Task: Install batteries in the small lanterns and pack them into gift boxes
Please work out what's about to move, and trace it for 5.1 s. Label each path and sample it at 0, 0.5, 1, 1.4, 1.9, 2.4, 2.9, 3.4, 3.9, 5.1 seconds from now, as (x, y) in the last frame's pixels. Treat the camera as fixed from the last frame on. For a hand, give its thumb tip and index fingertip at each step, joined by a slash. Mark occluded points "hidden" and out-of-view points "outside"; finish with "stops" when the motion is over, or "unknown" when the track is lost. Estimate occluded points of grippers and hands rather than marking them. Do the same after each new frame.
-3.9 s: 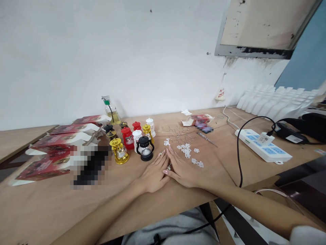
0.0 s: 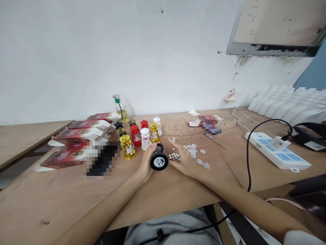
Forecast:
black mini lantern: (159, 158) (152, 157) (154, 156) (154, 157) (155, 157) stops
silver button battery: hidden hidden hidden hidden (169, 155) (162, 163) hidden hidden hidden hidden
silver button battery: hidden hidden hidden hidden hidden hidden hidden (171, 154) (166, 156) (161, 161)
right hand: (167, 160)/(167, 142) (168, 160)/(170, 157) (169, 159)/(172, 157) (169, 159)/(172, 157) (169, 155)/(171, 156) (166, 163)/(164, 165) (174, 148)/(173, 150) (171, 152)/(173, 154) (170, 157)/(169, 159) (164, 166)/(159, 170)

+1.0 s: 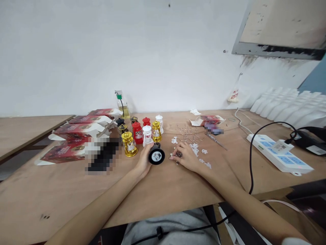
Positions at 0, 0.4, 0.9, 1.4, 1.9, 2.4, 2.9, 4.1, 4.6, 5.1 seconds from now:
silver button battery: hidden hidden (171, 154) (164, 161) hidden hidden hidden hidden hidden hidden
silver button battery: hidden hidden hidden hidden hidden (172, 153) (168, 154) (163, 159) hidden hidden
left hand: (155, 143)/(156, 144) (155, 143)/(156, 145) (157, 143)/(156, 145) (162, 145)/(158, 146) (159, 143)/(156, 146) stops
right hand: (170, 158)/(174, 156) (170, 157)/(173, 156) (170, 153)/(172, 154) (168, 161)/(166, 164) (176, 147)/(175, 149) (172, 151)/(175, 152) (173, 156)/(172, 157) (166, 164)/(161, 168) (170, 149)/(174, 150) (167, 152)/(172, 154)

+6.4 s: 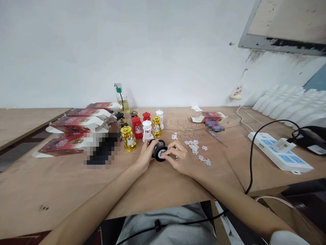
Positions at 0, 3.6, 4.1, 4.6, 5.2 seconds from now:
black mini lantern: (159, 150) (171, 149) (171, 149) (159, 147) (162, 145)
left hand: (159, 139)/(157, 141) (174, 138)/(180, 139) (174, 138)/(180, 138) (156, 134)/(166, 135) (161, 142)/(164, 135)

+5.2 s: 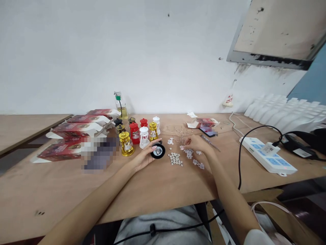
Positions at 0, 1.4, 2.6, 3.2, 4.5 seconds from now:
small white battery cover: (182, 148) (169, 141) (164, 146) (176, 188) hidden
right hand: (182, 150)/(186, 147) (167, 140)/(165, 134) (165, 144)/(163, 145) (162, 148)/(162, 150) (162, 147)/(164, 146)

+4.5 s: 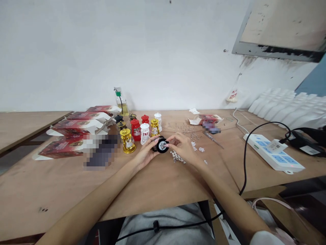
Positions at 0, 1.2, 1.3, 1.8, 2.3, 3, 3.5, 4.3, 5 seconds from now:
small white battery cover: hidden (185, 146) (184, 146) (178, 137) (171, 141) (161, 145) (161, 146) (164, 149) (164, 152)
left hand: (159, 140)/(160, 137) (158, 139)/(160, 137) (158, 139)/(160, 137) (160, 139)/(161, 137) (161, 139)/(161, 137) (162, 146)/(159, 136) (162, 146)/(161, 138) (163, 144)/(164, 138) (165, 149)/(164, 138)
right hand: (164, 144)/(167, 143) (187, 146)/(186, 148) (186, 146)/(186, 149) (176, 140)/(177, 140) (170, 145)/(172, 145) (163, 149)/(164, 150) (162, 152)/(163, 151) (165, 145)/(166, 148) (163, 148)/(162, 143)

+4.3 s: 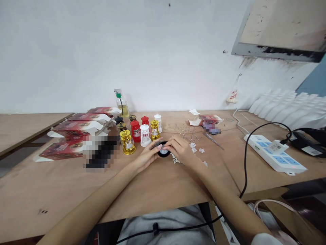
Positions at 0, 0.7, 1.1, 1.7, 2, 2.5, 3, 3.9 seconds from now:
black mini lantern: (163, 148) (162, 149) (159, 147) (159, 145) (157, 142) (159, 139) (158, 138) (155, 137)
left hand: (162, 145)/(163, 139) (164, 150)/(164, 139) (167, 157)/(163, 135) (164, 157)/(161, 133) (161, 154)/(161, 132) (158, 151)/(161, 134) (159, 151)/(159, 133) (163, 149)/(153, 130)
right hand: (165, 146)/(165, 149) (163, 149)/(162, 144) (162, 152)/(161, 148) (164, 153)/(158, 149) (167, 147)/(154, 146) (170, 145)/(156, 142) (169, 147)/(154, 143) (179, 136)/(179, 137)

